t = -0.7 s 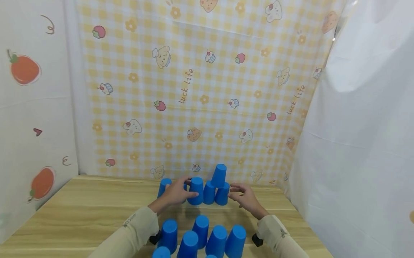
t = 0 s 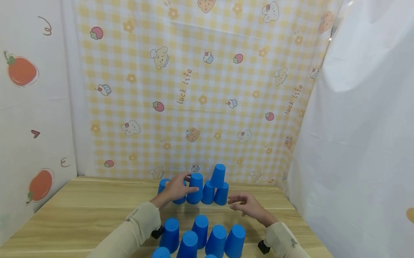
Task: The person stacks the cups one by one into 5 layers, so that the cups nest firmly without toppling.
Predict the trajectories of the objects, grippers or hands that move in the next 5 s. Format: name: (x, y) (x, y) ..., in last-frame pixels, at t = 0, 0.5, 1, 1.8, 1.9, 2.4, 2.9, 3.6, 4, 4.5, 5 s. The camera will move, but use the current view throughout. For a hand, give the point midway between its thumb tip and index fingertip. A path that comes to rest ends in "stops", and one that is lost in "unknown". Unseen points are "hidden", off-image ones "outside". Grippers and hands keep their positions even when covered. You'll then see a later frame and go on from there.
blue plastic cup: (195, 187) (198, 184) (200, 180) (201, 176) stops
left hand: (193, 181) (195, 177) (196, 175) (197, 172) (198, 172) (199, 170) (199, 171) (191, 172) (191, 181) (187, 190) (184, 201)
right hand: (228, 203) (234, 219) (239, 231) (236, 235) (236, 236) (236, 236) (235, 237) (234, 236) (235, 237) (235, 236) (236, 233)

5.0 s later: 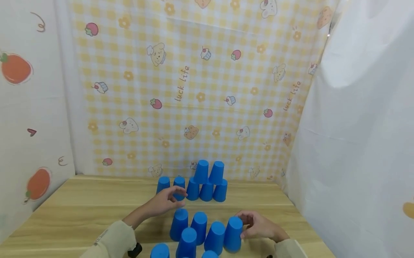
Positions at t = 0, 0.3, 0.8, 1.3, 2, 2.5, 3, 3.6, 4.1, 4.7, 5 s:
blue plastic cup: (234, 234) (234, 232) (233, 222) (231, 208) (225, 201) (217, 197) (209, 195) (197, 189) (194, 186) (196, 184) (196, 180)
blue plastic cup: (179, 225) (179, 225) (178, 225) (178, 225) (178, 220) (179, 213) (176, 202) (174, 191) (171, 184) (169, 176) (169, 172)
left hand: (183, 199) (182, 208) (179, 217) (178, 220) (178, 214) (178, 205) (174, 194) (171, 185) (170, 177) (166, 170) (165, 166)
right hand: (235, 230) (236, 228) (234, 217) (232, 205) (227, 198) (218, 195) (210, 193) (198, 186) (194, 184) (196, 181) (196, 177)

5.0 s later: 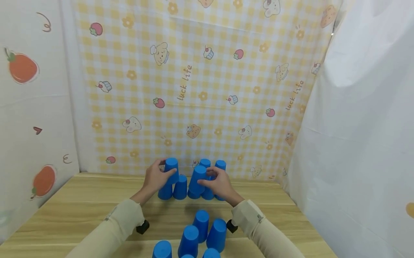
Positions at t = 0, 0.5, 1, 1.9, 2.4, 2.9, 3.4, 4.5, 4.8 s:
blue plastic cup: (198, 179) (194, 174) (190, 170) stops
left hand: (168, 164) (168, 162) (169, 163) (168, 163) (168, 164) (168, 164) (168, 166) (163, 172) (163, 173)
right hand: (199, 176) (194, 171) (189, 167) (186, 167) (185, 167) (185, 165) (186, 162) (188, 162) (190, 164)

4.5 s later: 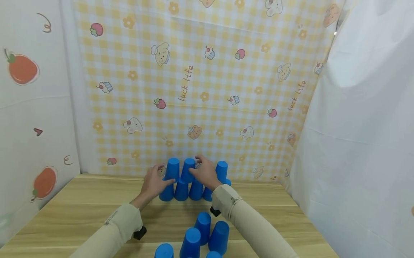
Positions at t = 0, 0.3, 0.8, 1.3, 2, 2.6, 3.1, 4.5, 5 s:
blue plastic cup: (202, 227) (202, 227) (202, 227) (202, 227) (202, 227) (202, 227) (203, 228) (206, 219) (208, 210)
blue plastic cup: (191, 244) (191, 244) (191, 244) (191, 244) (191, 244) (191, 244) (191, 244) (191, 235) (188, 220)
left hand: (164, 173) (164, 174) (162, 176) (167, 182) (181, 199) (190, 221) (191, 236) (193, 225) (190, 211)
right hand: (189, 164) (192, 165) (197, 171) (200, 182) (204, 202) (202, 213) (203, 219) (205, 213) (207, 203)

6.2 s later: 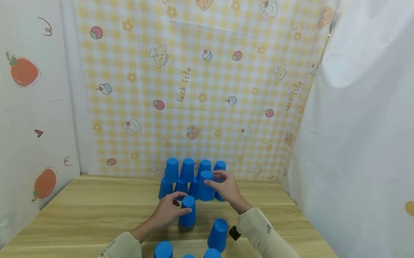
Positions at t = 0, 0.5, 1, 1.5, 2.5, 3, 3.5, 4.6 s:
blue plastic cup: (206, 186) (206, 175) (211, 167) (213, 162) (214, 157) stops
blue plastic cup: (188, 211) (187, 211) (188, 212) (189, 212) (187, 212) (187, 211) (192, 200) (196, 166)
left hand: (188, 203) (188, 203) (188, 203) (189, 204) (187, 205) (188, 202) (192, 191) (193, 157)
right hand: (206, 178) (208, 168) (211, 159) (213, 154) (214, 149) stops

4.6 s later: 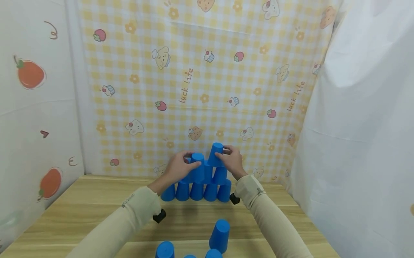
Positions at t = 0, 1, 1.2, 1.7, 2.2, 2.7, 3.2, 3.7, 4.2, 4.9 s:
blue plastic cup: (197, 167) (200, 153) stops
left hand: (195, 158) (198, 143) (199, 144) (198, 144) (197, 147) (196, 149) (195, 151) (195, 152) (191, 157) (188, 163)
right hand: (218, 149) (218, 152) (217, 153) (218, 154) (217, 155) (218, 155) (218, 155) (218, 156) (224, 160) (226, 169)

